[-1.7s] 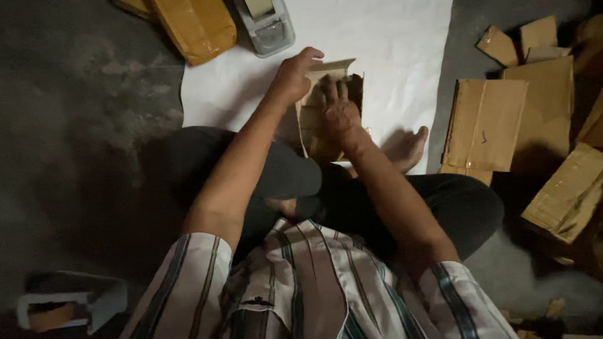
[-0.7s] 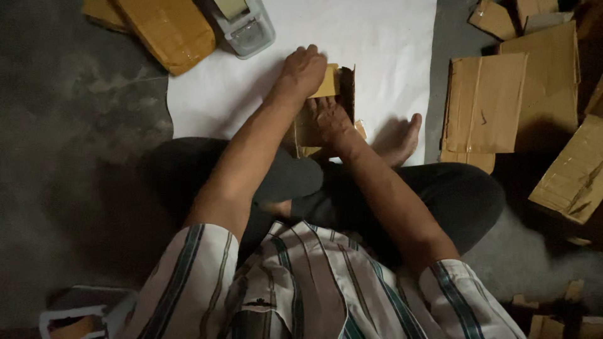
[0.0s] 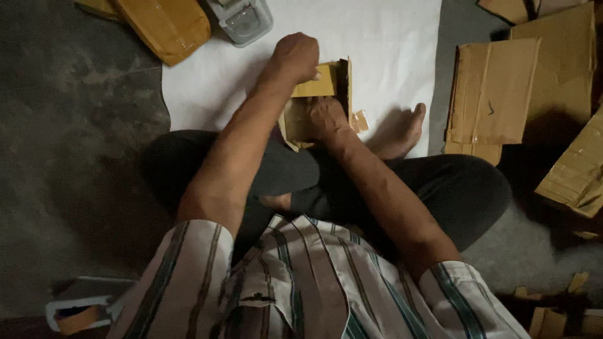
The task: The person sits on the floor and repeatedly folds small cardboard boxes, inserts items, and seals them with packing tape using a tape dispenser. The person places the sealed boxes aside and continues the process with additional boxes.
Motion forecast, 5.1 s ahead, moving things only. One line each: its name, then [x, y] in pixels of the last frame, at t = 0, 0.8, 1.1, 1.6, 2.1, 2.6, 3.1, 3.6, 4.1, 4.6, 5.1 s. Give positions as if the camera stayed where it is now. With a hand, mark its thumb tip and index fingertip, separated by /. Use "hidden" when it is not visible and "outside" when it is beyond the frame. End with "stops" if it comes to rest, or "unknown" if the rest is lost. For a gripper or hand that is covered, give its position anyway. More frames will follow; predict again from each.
small brown cardboard box: [317, 104] [313, 82] [307, 82] [306, 70] [303, 71] [311, 69] [316, 77] [305, 87] [304, 81] [299, 69] [301, 62]
left hand: [314, 75]/[310, 64] [327, 39]/[317, 38] [323, 36]/[316, 38] [330, 14]/[315, 14] [313, 16]/[293, 10] [300, 106]/[305, 90] [282, 100]/[278, 88] [288, 125]/[282, 121] [287, 122]/[288, 121] [261, 110]/[274, 100] [267, 96]/[266, 91]
right hand: [308, 122]/[311, 101] [306, 102]/[311, 68] [308, 93]/[309, 77] [305, 86]/[308, 78] [307, 97]/[309, 85] [309, 104]/[305, 66] [308, 116]/[308, 114] [322, 118]/[301, 112] [301, 120]/[284, 107] [295, 108]/[279, 99] [325, 131]/[300, 115]

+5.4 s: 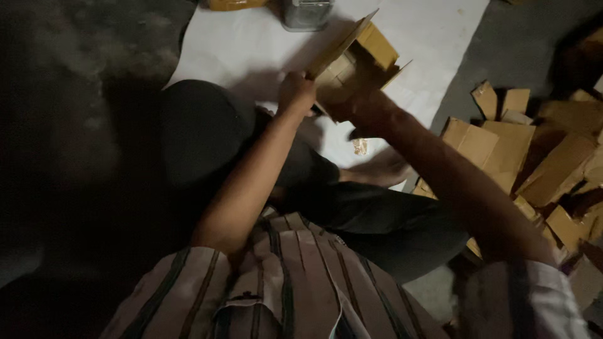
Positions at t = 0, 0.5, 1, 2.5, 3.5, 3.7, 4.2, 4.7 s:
small brown cardboard box: [356, 70] [349, 72] [354, 59] [346, 66] [336, 73] [332, 82] [329, 89] [338, 85]
left hand: [309, 77]/[311, 79] [319, 98]/[304, 88] [312, 79]/[307, 80] [326, 98]/[322, 46] [336, 114]/[325, 47] [326, 125]/[335, 52] [322, 124]/[345, 53] [334, 118]/[346, 45]
right hand: [346, 145]/[344, 119] [328, 123]/[330, 116] [339, 105]/[356, 86] [343, 106]/[375, 71] [347, 113]/[351, 92] [359, 109]/[375, 87] [349, 111]/[372, 83] [375, 95]/[380, 81]

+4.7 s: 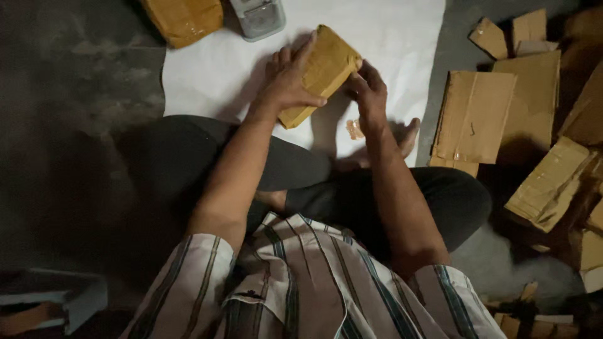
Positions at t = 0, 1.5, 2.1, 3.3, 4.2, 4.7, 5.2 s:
small brown cardboard box: [317, 75] [318, 76] [313, 75] [315, 71] [315, 66] [315, 72] [323, 58]
left hand: [321, 108]/[312, 34] [320, 112]/[320, 39] [311, 119]/[314, 56] [307, 115]/[318, 52] [313, 105]/[315, 45] [312, 104]/[314, 44] [302, 103]/[298, 41]
right hand: [354, 74]/[359, 58] [351, 82]/[359, 74] [333, 88]/[347, 84] [324, 88]/[323, 62] outside [300, 35]/[298, 22] [287, 29]/[298, 26]

